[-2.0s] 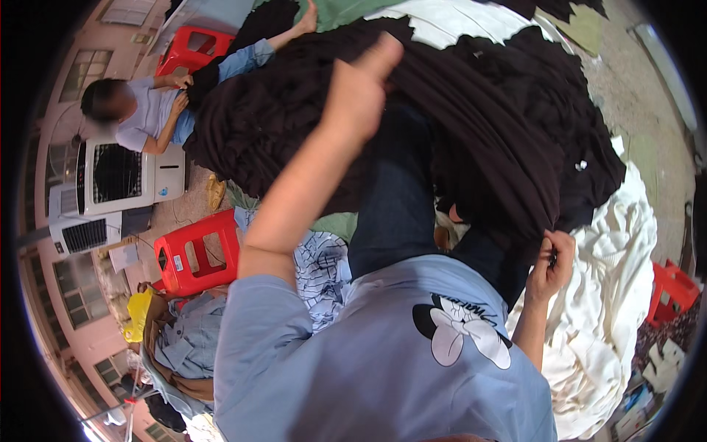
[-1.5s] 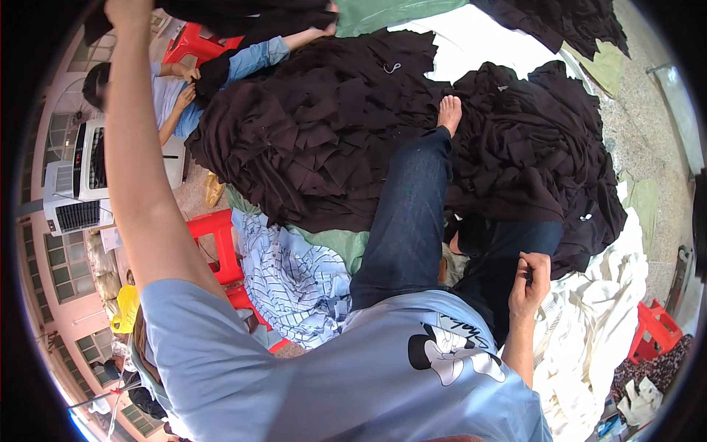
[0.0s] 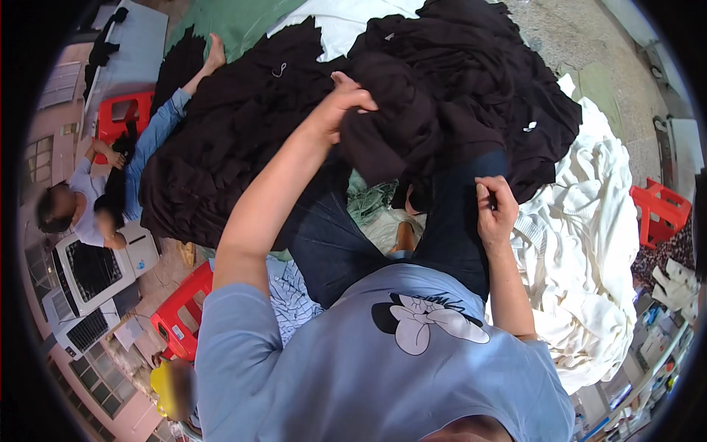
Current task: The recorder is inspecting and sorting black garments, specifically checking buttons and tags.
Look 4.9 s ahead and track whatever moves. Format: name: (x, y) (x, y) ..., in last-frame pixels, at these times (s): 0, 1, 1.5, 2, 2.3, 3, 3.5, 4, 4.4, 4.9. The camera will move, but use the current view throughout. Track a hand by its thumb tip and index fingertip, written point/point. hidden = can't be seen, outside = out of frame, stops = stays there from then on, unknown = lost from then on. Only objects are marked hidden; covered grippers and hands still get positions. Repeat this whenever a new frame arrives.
black buttoned garment: (395, 116) (260, 363) (412, 201) (377, 216) (415, 214) (414, 216) (415, 223) (415, 236) (423, 232) (410, 246)
small black thread snips: (492, 201) hidden hidden hidden hidden (546, 207) (559, 219) (560, 210) (551, 203) (496, 197)
right hand: (482, 185)/(482, 181) (539, 359)/(546, 277) (538, 196)/(532, 190) (508, 207)/(509, 202) (518, 207)/(511, 195) (528, 207)/(530, 197) (546, 214)/(547, 205) (545, 206)/(546, 196) (534, 197)/(539, 188) (481, 200)/(484, 188)

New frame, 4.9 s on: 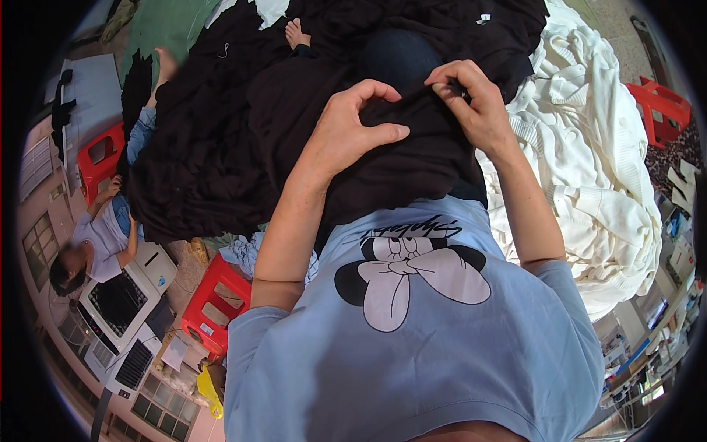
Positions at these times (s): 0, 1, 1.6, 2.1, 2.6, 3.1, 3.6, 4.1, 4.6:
black buttoned garment: (376, 164) (374, 164) (375, 165) (375, 165) (375, 166) (384, 154) (389, 146) stops
small black thread snips: (456, 88) (404, 106) (410, 107) (404, 110) (404, 108) (455, 74) (441, 62) (434, 62) (430, 63)
left hand: (398, 117)/(398, 102) (384, 106)/(395, 111) (385, 105)/(397, 110) (385, 104)/(397, 106) (388, 106)/(399, 110) (405, 83)/(403, 73) (420, 62)/(426, 61) (413, 65)/(425, 62) (410, 68)/(422, 63)
right hand: (441, 96)/(439, 83) (412, 113)/(417, 102) (417, 114)/(423, 103) (413, 116)/(417, 105) (416, 113)/(419, 105) (461, 77)/(449, 69) (447, 73)/(449, 61) (438, 73)/(441, 62) (436, 71)/(441, 63)

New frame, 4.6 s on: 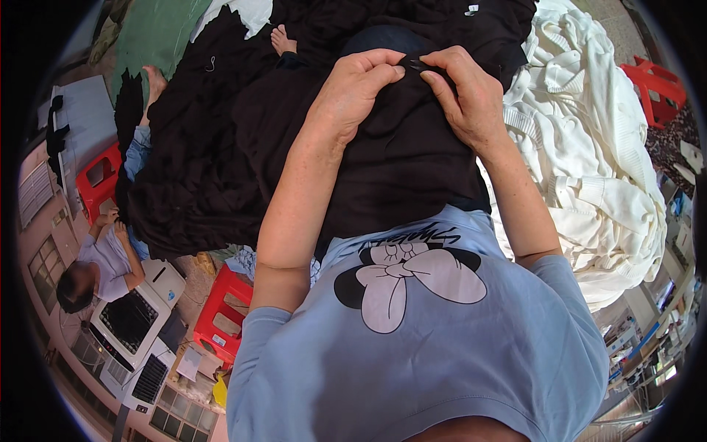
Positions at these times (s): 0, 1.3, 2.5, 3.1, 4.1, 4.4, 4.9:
small black thread snips: (419, 64) (488, 44) (440, 70) (439, 70) (477, 62) (494, 61) (530, 70)
left hand: (398, 70)/(410, 63) (416, 67)/(418, 59) (418, 61)/(422, 64) (418, 63)/(419, 64) (421, 57)/(422, 57) (370, 75)/(374, 65) (273, 152)/(268, 127)
right hand: (426, 72)/(430, 63) (465, 53)/(461, 33) (447, 80)/(456, 68) (446, 79)/(453, 69) (457, 66)/(466, 45) (480, 63)/(476, 54) (512, 68)/(507, 53)

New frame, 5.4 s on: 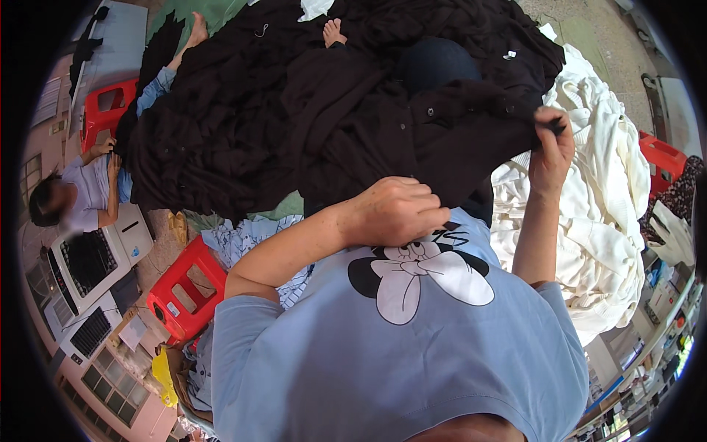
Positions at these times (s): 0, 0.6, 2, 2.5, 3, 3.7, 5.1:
black buttoned garment: (403, 138) (421, 137) (339, 90) (206, 57) (163, 54) hidden hidden
black buttoned garment: hidden hidden (443, 153) (390, 123) (373, 131) (390, 153) (481, 198)
small black thread snips: (555, 126) (537, 139) hidden (402, 171) (406, 172) (480, 134) hidden
left hand: (430, 223)/(439, 215) (414, 210)/(424, 196) (329, 2)/outside unknown
right hand: (538, 128)/(538, 117) (524, 137)/(523, 126) (395, 191)/(379, 173) (400, 180)/(397, 161) (404, 179)/(402, 163) (477, 136)/(474, 124) (670, 167)/(665, 141)

